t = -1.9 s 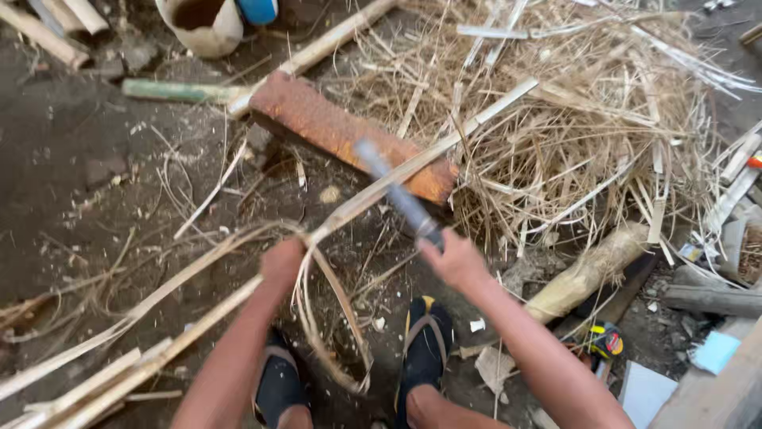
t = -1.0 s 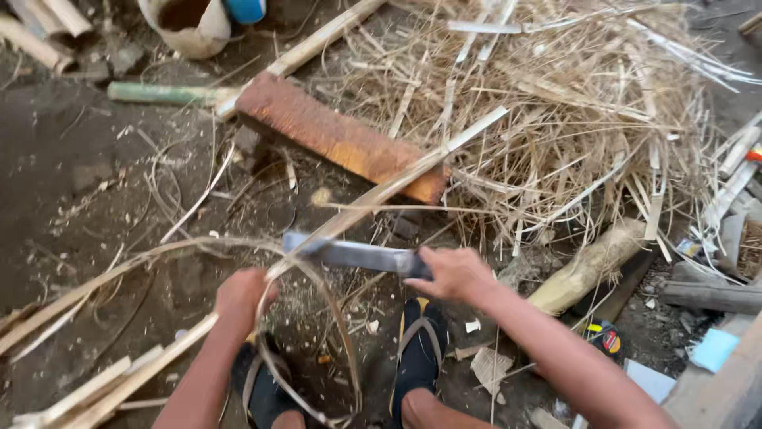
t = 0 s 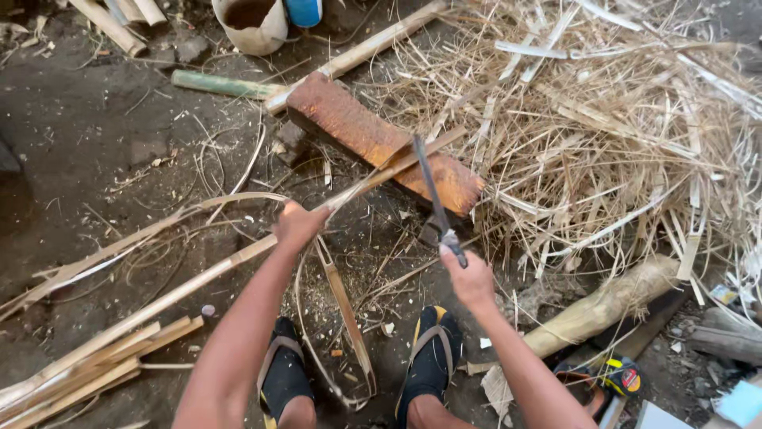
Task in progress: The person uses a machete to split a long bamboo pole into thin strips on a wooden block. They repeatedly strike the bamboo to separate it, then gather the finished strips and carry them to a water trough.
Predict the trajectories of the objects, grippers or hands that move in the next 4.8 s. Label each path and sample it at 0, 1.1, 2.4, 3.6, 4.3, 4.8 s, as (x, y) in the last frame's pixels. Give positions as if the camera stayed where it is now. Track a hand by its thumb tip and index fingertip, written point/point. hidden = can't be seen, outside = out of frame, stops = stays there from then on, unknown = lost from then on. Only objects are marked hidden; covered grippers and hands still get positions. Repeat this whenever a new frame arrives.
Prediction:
machete with dark handle: (436, 200) (462, 244) (500, 237) (490, 238) (471, 233) (475, 233)
long bamboo strip: (244, 255) (274, 242) stops
curled bamboo shavings: (310, 232) (588, 153) (434, 174) (447, 175) (398, 233) (417, 254)
left hand: (329, 206)/(302, 210) (568, 143)/(575, 135) (428, 181)/(434, 163) (445, 176)/(442, 145) (331, 287)/(321, 268) (350, 309)/(337, 275)
right hand: (443, 248)/(454, 272) (459, 261)/(451, 278) (476, 283)/(473, 289) (486, 278)/(487, 292) (467, 278)/(467, 290) (467, 277)/(465, 287)

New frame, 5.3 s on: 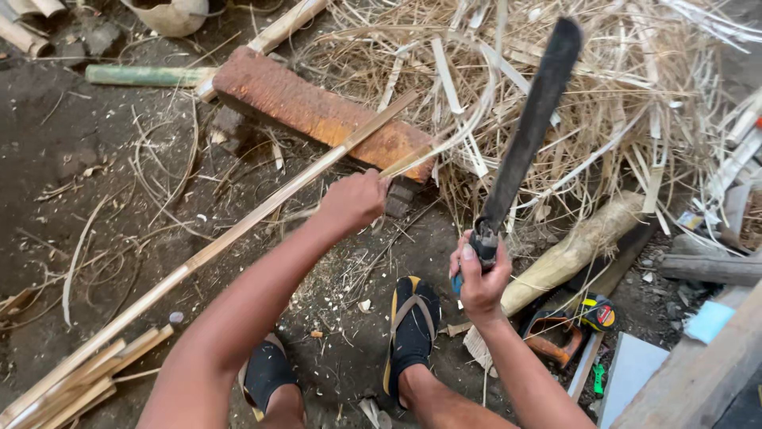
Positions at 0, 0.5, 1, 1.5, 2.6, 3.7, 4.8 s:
machete with dark handle: (519, 153) (445, 219) (493, 182) (462, 180) (396, 170) (324, 219) (338, 216)
long bamboo strip: (220, 244) (220, 244) (246, 231) (370, 180) (326, 179) (359, 139) (379, 123)
curled bamboo shavings: (435, 145) (485, 124) (502, 83) stops
left hand: (382, 179)/(369, 188) (447, 157)/(460, 101) (215, 270)/(204, 260) (293, 252)/(261, 202) (325, 198)/(315, 175) (259, 258)/(255, 268) (182, 302)/(175, 310)
right hand: (465, 248)/(466, 239) (438, 260)/(441, 272) (483, 207)/(485, 220) (460, 208)/(458, 217) (401, 235)/(418, 228) (354, 273)/(384, 264) (390, 241)/(415, 231)

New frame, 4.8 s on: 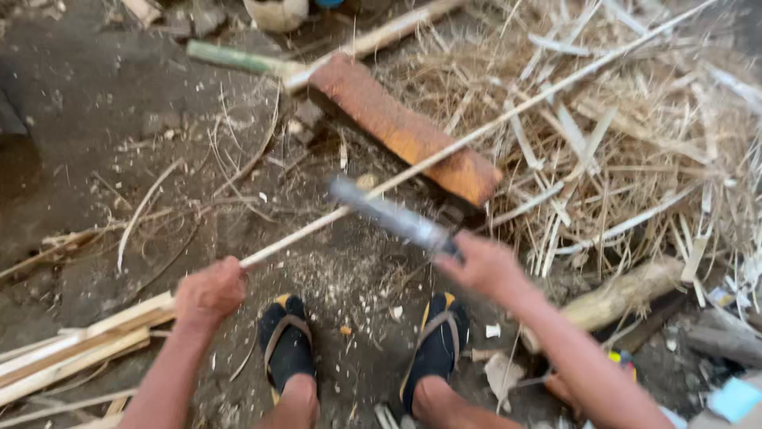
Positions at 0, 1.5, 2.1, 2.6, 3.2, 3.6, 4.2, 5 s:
machete with dark handle: (399, 220) (470, 154) (454, 184) (372, 240) (446, 175) (362, 238) (453, 171) (466, 149)
long bamboo strip: (458, 143) (437, 146) (460, 151) (460, 145) (417, 169) (455, 144) (432, 161) (399, 174)
left hand: (237, 272)/(228, 278) (226, 266)/(218, 265) (315, 242)/(300, 249) (313, 249)/(307, 258) (237, 290)/(226, 295) (311, 244)/(301, 254) (284, 268)/(272, 278) (367, 203)/(357, 205)
right hand: (446, 253)/(468, 250) (490, 198)/(507, 209) (466, 233)/(484, 247) (413, 274)/(435, 265) (473, 220)/(488, 222) (405, 271)/(430, 269) (457, 226)/(475, 241) (475, 194)/(488, 211)

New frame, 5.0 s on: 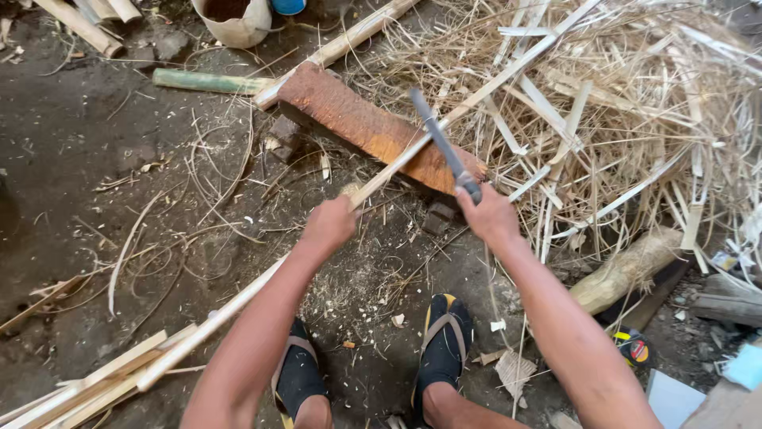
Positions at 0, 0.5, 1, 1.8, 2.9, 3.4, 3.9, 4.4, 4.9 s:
machete with dark handle: (445, 145) (435, 154) (443, 150) (352, 244) (489, 146) (377, 212) (405, 194) (488, 140) (370, 202)
long bamboo strip: (381, 179) (362, 197) (344, 210) (357, 207) (354, 209) (382, 180) (358, 200) (351, 207) (350, 201)
left hand: (352, 212)/(343, 215) (300, 269)/(292, 272) (294, 251)/(298, 271) (305, 257)/(297, 266) (232, 306)/(222, 310) (311, 240)/(300, 254) (282, 261)/(274, 272) (233, 302)/(222, 309) (295, 260)/(293, 258)
right hand: (460, 189)/(476, 205) (454, 207)/(474, 219) (464, 191)/(485, 194) (401, 272)/(425, 268) (495, 186)/(521, 196) (409, 256)/(434, 258) (441, 237)/(468, 237) (498, 178)/(523, 192) (402, 256)/(428, 248)

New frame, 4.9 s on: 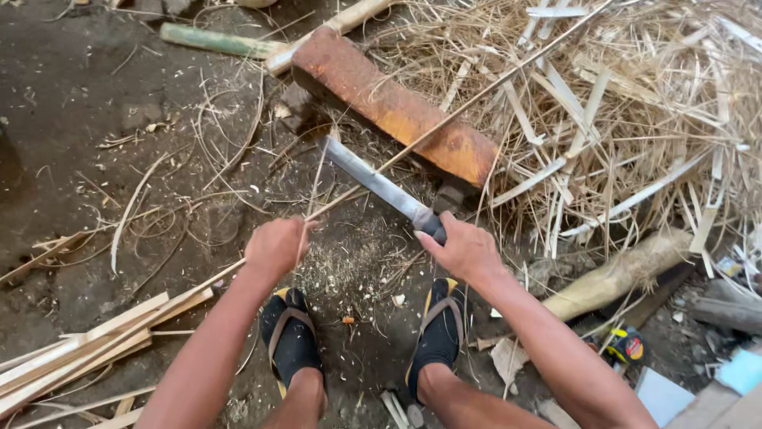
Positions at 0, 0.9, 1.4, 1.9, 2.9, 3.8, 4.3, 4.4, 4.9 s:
machete with dark handle: (386, 188) (507, 128) (426, 174) (440, 162) (413, 185) (393, 220) (439, 171) (400, 194) (396, 206)
long bamboo strip: (363, 186) (359, 197) (365, 199) (354, 206) (354, 197) (345, 211) (362, 194) (358, 197) (355, 202)
left hand: (304, 241)/(302, 239) (240, 278)/(230, 282) (395, 187)/(390, 192) (346, 218)/(338, 227) (293, 238)/(291, 239) (254, 267)/(243, 273) (314, 233)/(297, 235) (328, 224)/(310, 229) (303, 244)/(285, 262)
right hand: (414, 245)/(440, 240) (516, 174)/(540, 184) (462, 218)/(485, 222) (448, 224)/(474, 229) (443, 243)/(467, 244) (442, 246)/(467, 245) (459, 225)/(479, 228) (429, 252)/(449, 252) (440, 245)/(466, 243)

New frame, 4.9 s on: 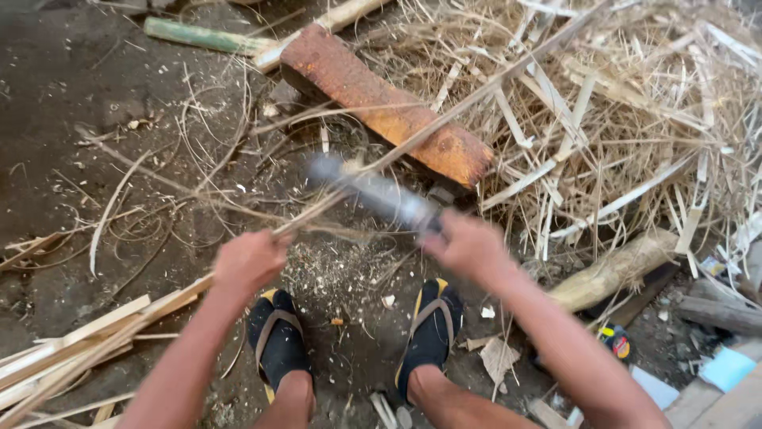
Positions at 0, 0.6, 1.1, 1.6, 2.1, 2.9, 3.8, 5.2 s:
machete with dark handle: (381, 198) (484, 126) (382, 182) (429, 155) (478, 124) (378, 199) (404, 166) (398, 171)
long bamboo strip: (339, 194) (331, 197) (343, 184) (328, 194) (337, 175) (362, 184) (347, 190) (340, 188)
left hand: (286, 237)/(267, 256) (231, 264)/(214, 274) (286, 219)/(282, 228) (234, 263)/(221, 268) (241, 250)/(228, 248) (323, 208)/(324, 218) (285, 243)/(285, 235) (287, 225)/(273, 232)
right hand: (426, 237)/(452, 235) (491, 170)/(512, 171) (407, 243)/(435, 242) (452, 204)/(474, 207) (495, 170)/(513, 185) (419, 237)/(443, 231) (430, 217)/(452, 220) (422, 228)/(444, 230)

